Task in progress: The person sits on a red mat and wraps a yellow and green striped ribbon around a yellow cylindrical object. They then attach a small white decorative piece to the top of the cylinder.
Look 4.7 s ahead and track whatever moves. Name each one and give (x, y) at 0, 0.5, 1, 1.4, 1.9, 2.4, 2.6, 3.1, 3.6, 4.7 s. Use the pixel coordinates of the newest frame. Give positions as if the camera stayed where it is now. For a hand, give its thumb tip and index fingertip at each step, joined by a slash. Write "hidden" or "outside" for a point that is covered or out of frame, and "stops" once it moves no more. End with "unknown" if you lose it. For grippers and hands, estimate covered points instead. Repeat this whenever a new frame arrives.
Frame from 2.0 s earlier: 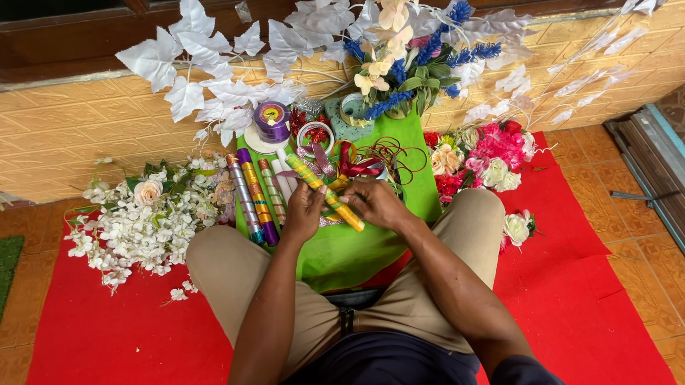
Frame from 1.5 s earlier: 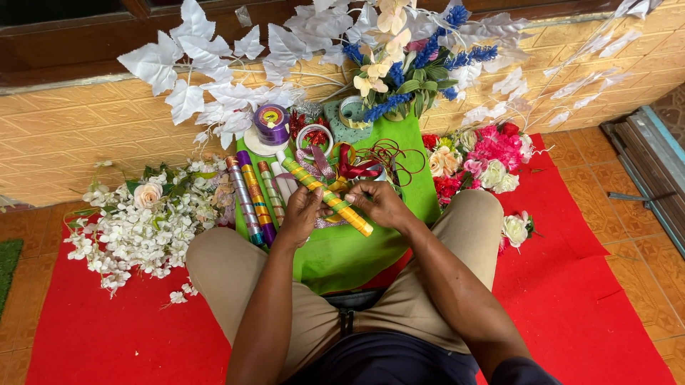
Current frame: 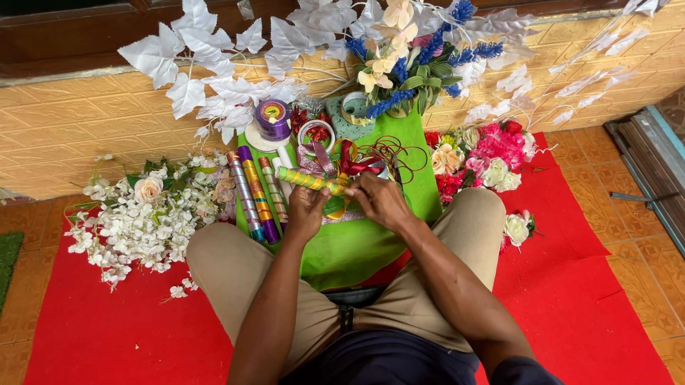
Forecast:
yellow ribbon-covered cylinder: (314, 182) (332, 195) (312, 179) (304, 177) (303, 180) (312, 185) (311, 184) (306, 183) (312, 177) (290, 176)
thin green ribbon: (331, 187) (348, 198) (327, 188) (329, 190) (327, 188) (354, 178) (358, 175) (323, 188) (329, 186) (348, 175)
left hand: (327, 189)/(323, 181) (329, 193)/(333, 183) (299, 181)/(306, 173) (294, 179)/(297, 171) (310, 182)/(307, 175) (308, 184)/(306, 174) (302, 182)/(303, 174) (306, 180)/(307, 173) (323, 183)/(314, 172) (313, 185)/(301, 175)
right hand: (351, 191)/(353, 194) (354, 186)/(359, 189) (345, 192)/(340, 194) (335, 202)/(338, 204) (353, 179)/(348, 186) (387, 155)/(380, 155) (385, 156)/(384, 145) (340, 200)/(335, 186) (343, 194)/(340, 179) (392, 157)/(383, 145)

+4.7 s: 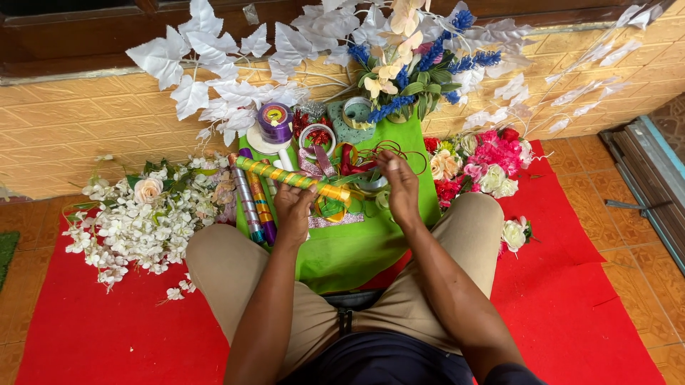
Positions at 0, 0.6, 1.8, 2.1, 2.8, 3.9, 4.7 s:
yellow ribbon-covered cylinder: (292, 179) (244, 176) (312, 186) (307, 184) (295, 185) (290, 181) (300, 183)
thin green ribbon: (349, 179) (321, 188) (325, 192) (322, 190) (324, 199) (356, 179) (348, 189)
left hand: (314, 187)/(303, 177) (257, 181)/(251, 170) (336, 200)/(328, 183) (331, 195)/(323, 182) (319, 186)/(310, 175) (314, 188)/(305, 179) (316, 192)/(312, 182)
right hand: (393, 162)/(385, 150) (417, 154)/(400, 164) (339, 209)/(335, 195) (338, 209)/(338, 190) (332, 207)/(332, 211) (389, 165)/(385, 172) (374, 170)/(368, 174)

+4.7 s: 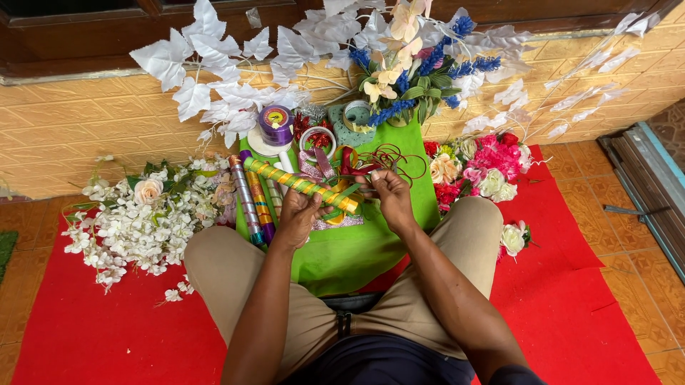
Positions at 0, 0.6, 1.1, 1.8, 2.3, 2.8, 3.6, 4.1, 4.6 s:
yellow ribbon-covered cylinder: (301, 185) (287, 182) (286, 185) (289, 187) (295, 185) (293, 185) (287, 185) (289, 185) (298, 186)
thin green ribbon: (348, 191) (326, 192) (328, 197) (329, 191) (345, 182) (354, 183) (334, 193) (334, 205) (344, 192)
left hand: (316, 195)/(312, 184) (300, 185)/(295, 178) (306, 185)/(296, 178) (310, 187)/(302, 181) (315, 189)/(307, 179) (313, 189)/(305, 179) (304, 186)/(296, 181) (308, 186)/(300, 179) (319, 190)/(310, 176)
right hand: (374, 173)/(368, 178) (345, 203)/(342, 190) (339, 210)/(336, 213) (341, 210)/(341, 215) (366, 184)/(358, 182) (365, 186)/(362, 180) (343, 214)/(343, 204) (344, 208)/(336, 197) (357, 191)/(354, 184)

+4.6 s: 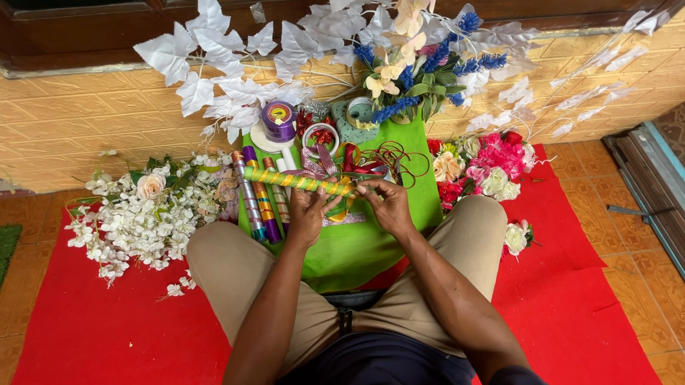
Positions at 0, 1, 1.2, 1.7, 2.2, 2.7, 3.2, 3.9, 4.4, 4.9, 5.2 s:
yellow ribbon-covered cylinder: (300, 183) (308, 190) (310, 191) (317, 185) (323, 185) (307, 181) (300, 180) stops
thin green ribbon: (346, 189) (335, 207) (336, 208) (336, 203) (338, 199) (341, 190) (330, 201) (332, 214) (333, 212) (332, 208) (335, 206)
left hand: (321, 187)/(312, 173) (326, 192)/(321, 188) (328, 191)/(320, 187) (328, 188)/(308, 171) (342, 201)/(297, 171) (334, 191)/(294, 167) (330, 191)/(279, 171) (334, 190)/(275, 169) stops
right hand: (359, 189)/(356, 182) (346, 199)/(345, 205) (344, 203)/(346, 208) (347, 197)/(346, 203) (348, 196)/(347, 202) (345, 202)/(349, 205) (323, 230)/(324, 231) (342, 205)/(346, 193) (341, 203)/(342, 193) (343, 205)/(346, 188) (343, 204)/(342, 193)

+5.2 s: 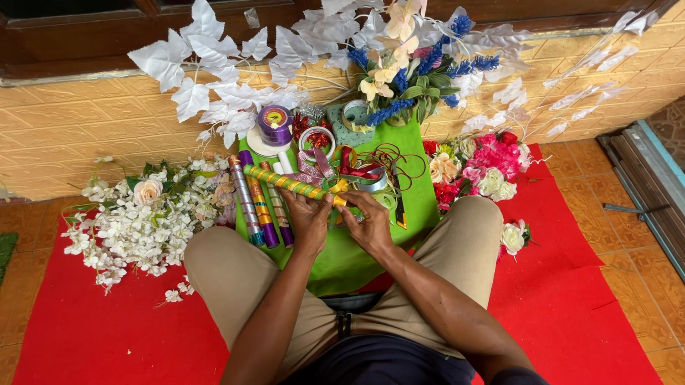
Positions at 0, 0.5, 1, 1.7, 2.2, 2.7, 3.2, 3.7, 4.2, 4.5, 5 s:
yellow ribbon-covered cylinder: (294, 186) (293, 186) (283, 188) (284, 184) (288, 184) (291, 185) (292, 186) (310, 178) (311, 185) (340, 173) (333, 199)
thin green ribbon: (333, 209) (338, 181) (329, 211) (329, 197) (318, 194) (311, 191) (306, 190) (318, 180) (342, 181) (344, 170) (333, 199)
left hand: (329, 191)/(271, 177) (328, 192)/(272, 182) (318, 188)/(267, 184) (328, 191)/(267, 181) (327, 196)/(275, 182) (328, 194)/(271, 180) (328, 195)/(270, 180) (313, 185)/(318, 185) (361, 192)/(358, 167) (358, 170)/(355, 151) (329, 157)/(332, 147)
right hand: (340, 206)/(340, 196) (337, 208)/(345, 183) (330, 221)/(337, 204) (347, 203)/(341, 188) (347, 204)/(345, 185) (339, 209)/(342, 184) (338, 208)/(342, 187) (352, 194)/(356, 179) (360, 182)/(362, 166) (363, 166)/(360, 145) (364, 149)/(363, 128)

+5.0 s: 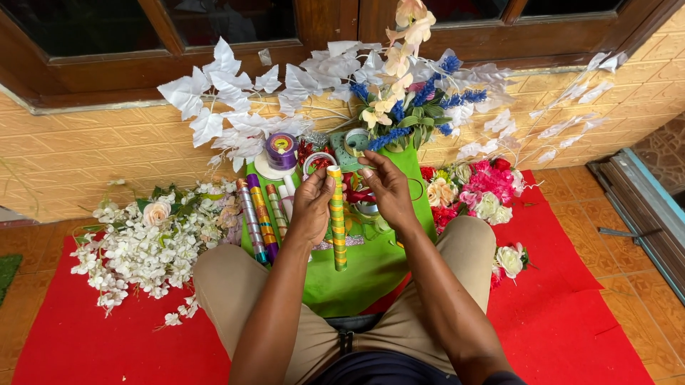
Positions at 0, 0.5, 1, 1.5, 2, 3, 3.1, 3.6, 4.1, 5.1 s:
yellow ribbon-covered cylinder: (337, 218) (337, 207) (339, 217) (339, 224) (338, 233) (348, 245) (350, 249) (352, 249) (351, 233) (349, 234)
thin green ribbon: (337, 218) (337, 207) (339, 217) (339, 224) (338, 233) (343, 236) (343, 237) (345, 234) stops
left hand: (333, 179)/(336, 170) (322, 172)/(325, 166) (308, 175)/(317, 167) (307, 180)/(319, 170) (307, 190)/(316, 182) (323, 207)/(330, 200) (328, 209)/(332, 202) (327, 212)/(337, 201) (320, 200)/(339, 184) (325, 210)/(332, 195)
right hand: (366, 171)/(365, 152) (339, 224)/(344, 208) (341, 224)/(338, 215) (346, 228)/(334, 222) (348, 236)/(334, 234) (331, 238)/(336, 192) (330, 239)/(330, 193) (338, 238)/(334, 204) (346, 233)/(342, 205) (344, 237)/(341, 208)

